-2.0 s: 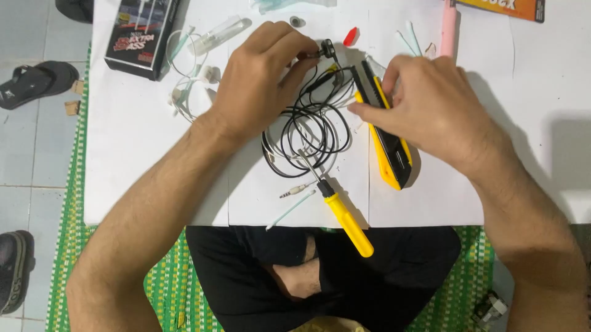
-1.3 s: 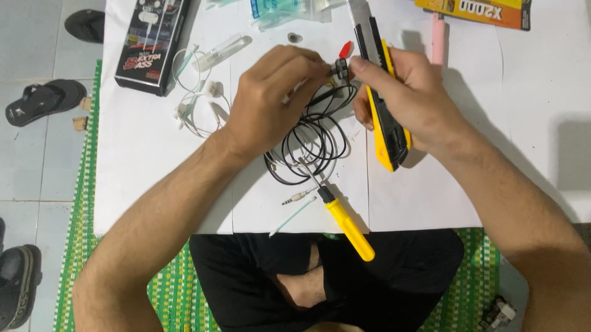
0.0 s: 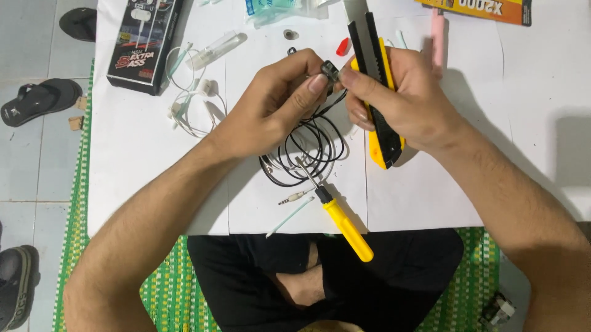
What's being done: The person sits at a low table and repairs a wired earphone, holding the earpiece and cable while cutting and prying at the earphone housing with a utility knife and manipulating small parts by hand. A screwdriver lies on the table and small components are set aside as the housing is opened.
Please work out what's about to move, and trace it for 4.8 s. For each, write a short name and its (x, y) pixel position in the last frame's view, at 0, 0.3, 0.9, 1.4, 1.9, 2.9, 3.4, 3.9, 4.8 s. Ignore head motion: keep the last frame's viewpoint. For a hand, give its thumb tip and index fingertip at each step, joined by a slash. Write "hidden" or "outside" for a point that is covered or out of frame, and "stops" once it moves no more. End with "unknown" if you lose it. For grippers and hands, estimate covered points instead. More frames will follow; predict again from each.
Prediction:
yellow and black utility knife: (377, 85) (385, 80) (361, 105) (362, 105) (362, 107) (365, 114) (364, 118) stops
black wired earphone: (330, 71) (318, 58) (313, 49) (312, 50) (313, 52) (318, 64) (313, 56) (319, 64) (310, 52)
left hand: (323, 87)/(320, 99) (311, 73)/(310, 86) (306, 62)/(308, 79) (306, 62)/(308, 81) (304, 62)/(309, 80) (314, 76)/(312, 92) (306, 63)/(307, 85) (315, 76)/(317, 88) (306, 64)/(305, 81)
right hand: (346, 81)/(354, 84) (357, 60)/(351, 55) (336, 106)/(347, 119) (336, 106)/(348, 118) (338, 107)/(350, 121) (341, 113)/(354, 128) (337, 114)/(350, 131) (338, 116)/(354, 138) (338, 114)/(357, 140)

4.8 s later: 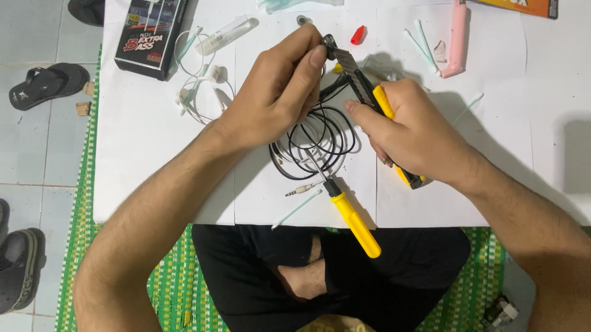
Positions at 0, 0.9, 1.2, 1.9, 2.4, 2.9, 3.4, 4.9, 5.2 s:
yellow and black utility knife: (379, 118) (376, 113) (376, 111) (378, 113) (380, 117) (378, 122) (373, 130) stops
black wired earphone: (330, 45) (339, 49) (341, 45) (347, 46) (351, 45) (343, 38) (344, 49) (347, 70) (346, 69)
left hand: (325, 58)/(322, 76) (332, 55)/(333, 82) (330, 48)/(333, 77) (341, 55)/(340, 65) (348, 55)/(345, 57) (340, 47)/(339, 50) (340, 55)/(340, 61) (342, 79)/(340, 85) (341, 80)/(337, 85)
right hand: (353, 111)/(371, 139) (353, 104)/(366, 134) (355, 103)/(364, 133) (356, 102)/(367, 137) (355, 103)/(366, 138) (350, 108)/(362, 137) (349, 118)/(360, 148) (353, 122)/(363, 148) (352, 120)/(366, 154)

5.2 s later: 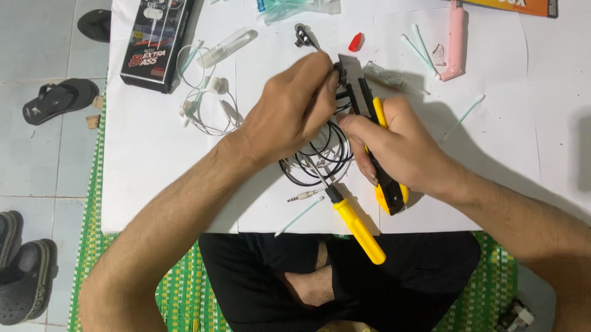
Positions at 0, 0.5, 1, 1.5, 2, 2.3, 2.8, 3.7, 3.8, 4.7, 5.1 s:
yellow and black utility knife: (373, 135) (369, 122) (372, 129) (369, 121) (369, 124) (370, 128) (370, 126) (366, 127) (366, 127) (368, 129) (371, 133)
black wired earphone: (339, 73) (339, 60) (337, 64) (339, 59) (333, 62) (336, 64) (338, 67) (331, 67) stops
left hand: (334, 84)/(330, 90) (336, 64)/(336, 76) (332, 76)/(328, 84) (329, 58)/(337, 90) (333, 73)/(329, 83) (335, 75)/(327, 87) (334, 73)/(329, 93) (317, 59)/(329, 95) (312, 59)/(326, 95) (326, 75)/(326, 94) (327, 83)/(322, 96)
right hand: (348, 123)/(362, 158) (345, 112)/(356, 142) (345, 118)/(361, 146) (346, 109)/(352, 138) (342, 114)/(358, 146) (344, 115)/(363, 154) (344, 112)/(358, 146) (339, 109)/(365, 158) (342, 110)/(366, 159) (343, 116)/(358, 154) (343, 120)/(364, 155)

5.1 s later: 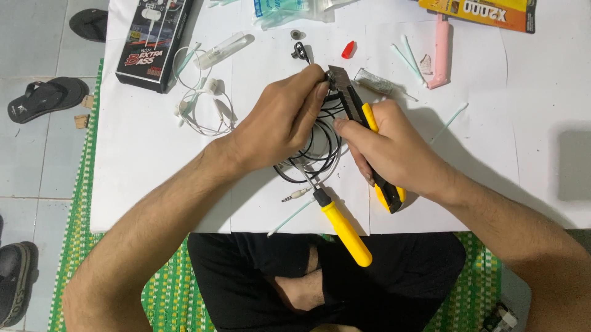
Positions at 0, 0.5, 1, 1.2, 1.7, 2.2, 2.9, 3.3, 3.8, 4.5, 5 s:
yellow and black utility knife: (367, 138) (365, 137) (367, 135) (370, 130) (374, 131) (373, 134) (392, 107) (386, 105) (388, 103) (408, 93) (401, 96)
black wired earphone: (329, 79) (327, 72) (330, 69) (334, 63) (340, 76) (337, 79) (340, 81) (346, 95) (350, 96) (367, 68) (361, 81)
left hand: (326, 90)/(320, 102) (322, 78)/(324, 93) (326, 83)/(321, 93) (325, 76)/(326, 76) (326, 83)/(323, 78) (322, 86)/(324, 79) (327, 84)/(335, 86) (330, 92)/(330, 105) (332, 91)/(328, 94) (299, 49)/(299, 42) (325, 74)/(336, 60)
right hand: (340, 126)/(359, 160) (340, 126)/(358, 161) (340, 122)/(358, 153) (344, 120)/(355, 142) (347, 115)/(362, 143) (346, 119)/(364, 154) (353, 103)/(357, 92) (344, 115)/(346, 87) (346, 114)/(363, 100) (361, 82)/(371, 70) (352, 99)/(367, 80)

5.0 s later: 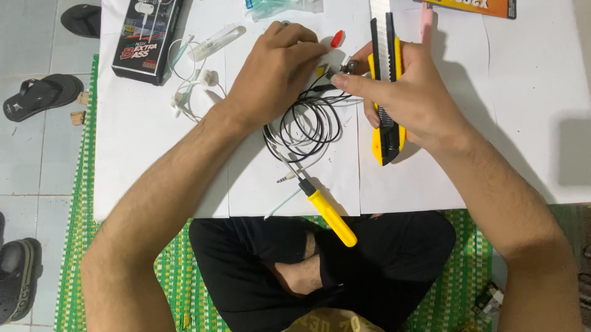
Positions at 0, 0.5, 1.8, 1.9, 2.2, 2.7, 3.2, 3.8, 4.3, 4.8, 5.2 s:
black wired earphone: (349, 68) (338, 82) (344, 78) (345, 79) (345, 82) (346, 78) (347, 75) (343, 81) (344, 80) (346, 77) (341, 75)
left hand: (316, 62)/(326, 50) (306, 56)/(305, 48) (324, 77)/(328, 76) (325, 78)/(328, 77) (328, 85)/(333, 80) (325, 77)/(326, 62) (323, 79)/(334, 69) (327, 87)/(334, 76) (329, 83)/(334, 75) (329, 88)/(338, 75) (322, 83)/(332, 73)
right hand: (342, 85)/(355, 67) (336, 102)/(354, 91) (341, 99)/(359, 87) (341, 98)/(358, 88) (342, 102)/(362, 90) (343, 95)/(359, 86) (344, 93)/(357, 86) (339, 102)/(356, 92) (341, 100)/(358, 90) (341, 97)/(357, 88) (341, 96)/(349, 85)

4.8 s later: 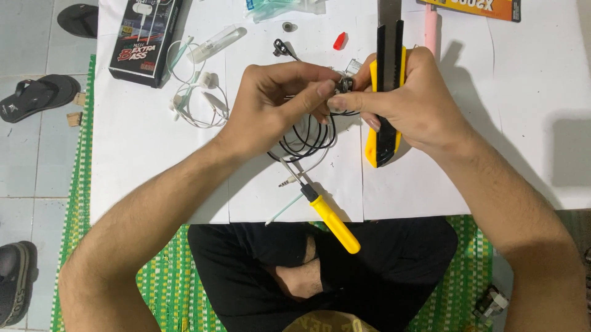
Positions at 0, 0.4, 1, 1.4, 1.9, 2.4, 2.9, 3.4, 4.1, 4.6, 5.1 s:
left hand: (327, 96)/(336, 83) (320, 90)/(331, 80) (318, 81)/(333, 77) (314, 83)/(327, 65) (314, 89)/(323, 80) (312, 88)/(321, 79) (312, 88)/(324, 76) (317, 88)/(324, 77) (316, 86)/(326, 74) (315, 84)/(327, 73) (319, 88)/(327, 77)
right hand: (340, 105)/(356, 96) (340, 104)/(348, 93) (341, 98)/(351, 91) (342, 95)/(350, 87) (342, 99)/(349, 89) (342, 98)/(345, 85) (341, 101)/(353, 92) (339, 105)/(353, 100) (344, 98)/(354, 94) (347, 98)/(354, 91) (344, 103)/(355, 100)

